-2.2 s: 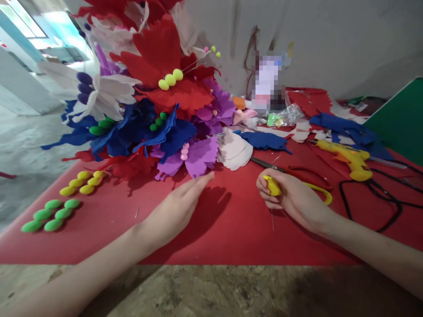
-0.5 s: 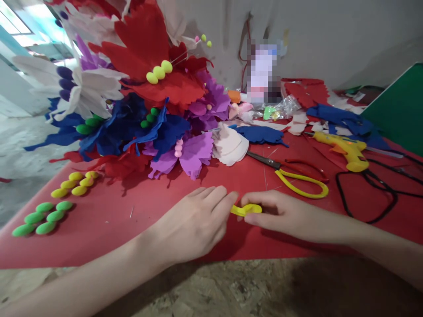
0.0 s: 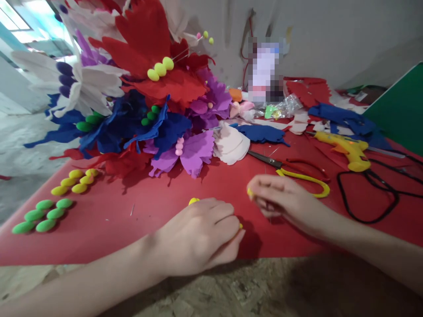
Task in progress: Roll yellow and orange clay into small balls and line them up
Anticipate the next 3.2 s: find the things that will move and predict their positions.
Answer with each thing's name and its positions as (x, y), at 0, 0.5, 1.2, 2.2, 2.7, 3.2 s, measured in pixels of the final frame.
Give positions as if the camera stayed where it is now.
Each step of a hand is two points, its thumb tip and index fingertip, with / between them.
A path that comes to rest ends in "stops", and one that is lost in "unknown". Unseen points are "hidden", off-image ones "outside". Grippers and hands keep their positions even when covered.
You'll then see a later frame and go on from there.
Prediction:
yellow clay piece: (250, 191) (266, 179) (265, 183) (242, 195) stops
yellow clay piece: (240, 226) (233, 222) (226, 216) stops
left hand: (242, 227)/(228, 243) (226, 216)/(242, 204) (220, 221)/(226, 189) (219, 214)/(226, 186) (193, 187)/(207, 181) (228, 246)/(239, 215)
right hand: (247, 190)/(253, 202) (254, 171)/(260, 185) (250, 173)/(247, 186) (252, 183)/(238, 162) (253, 191)/(241, 193) (255, 196)/(241, 198)

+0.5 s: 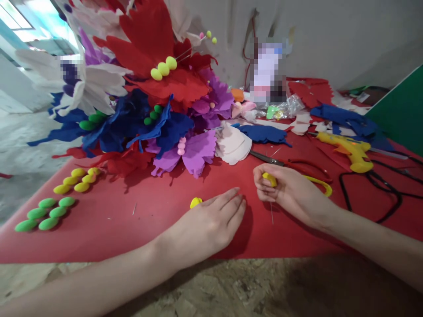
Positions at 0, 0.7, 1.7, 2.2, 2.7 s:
yellow clay piece: (269, 179) (269, 183) (245, 195) stops
yellow clay piece: (236, 221) (229, 216) stops
left hand: (229, 215)/(244, 204) (223, 221)/(229, 188) (222, 214)/(228, 186) (196, 186)/(210, 181) (230, 246)/(241, 215)
right hand: (257, 170)/(264, 185) (253, 173)/(250, 186) (255, 183)/(241, 162) (256, 191)/(244, 193) (257, 196)/(243, 198)

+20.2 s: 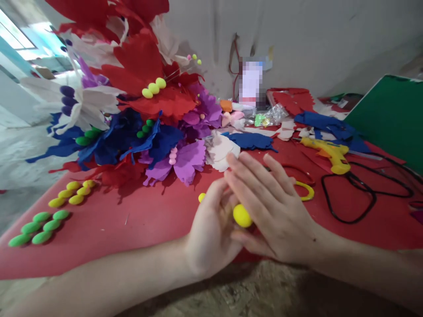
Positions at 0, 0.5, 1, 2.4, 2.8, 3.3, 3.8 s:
yellow clay piece: (243, 215) (236, 208) (235, 201) (216, 194) (214, 196) stops
left hand: (232, 173)/(264, 168) (229, 181)/(241, 182) (255, 207)/(258, 193) (201, 208)/(207, 191) (202, 204)/(206, 193) (204, 204)/(206, 193) (188, 198)/(198, 191)
right hand: (231, 228)/(219, 175) (233, 218)/(230, 199) (233, 211)/(237, 195) (220, 201)/(218, 195) (216, 201)/(214, 197) (212, 205)/(213, 197) (214, 229)/(213, 225)

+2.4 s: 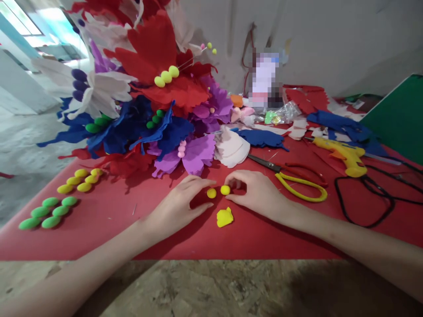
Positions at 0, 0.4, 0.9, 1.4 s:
left hand: (210, 202)/(217, 186) (211, 199)/(215, 188) (213, 199)/(215, 188) (198, 191)/(208, 185)
right hand: (229, 197)/(228, 191) (225, 197)/(223, 193) (221, 200)/(222, 192) (223, 224)/(221, 221)

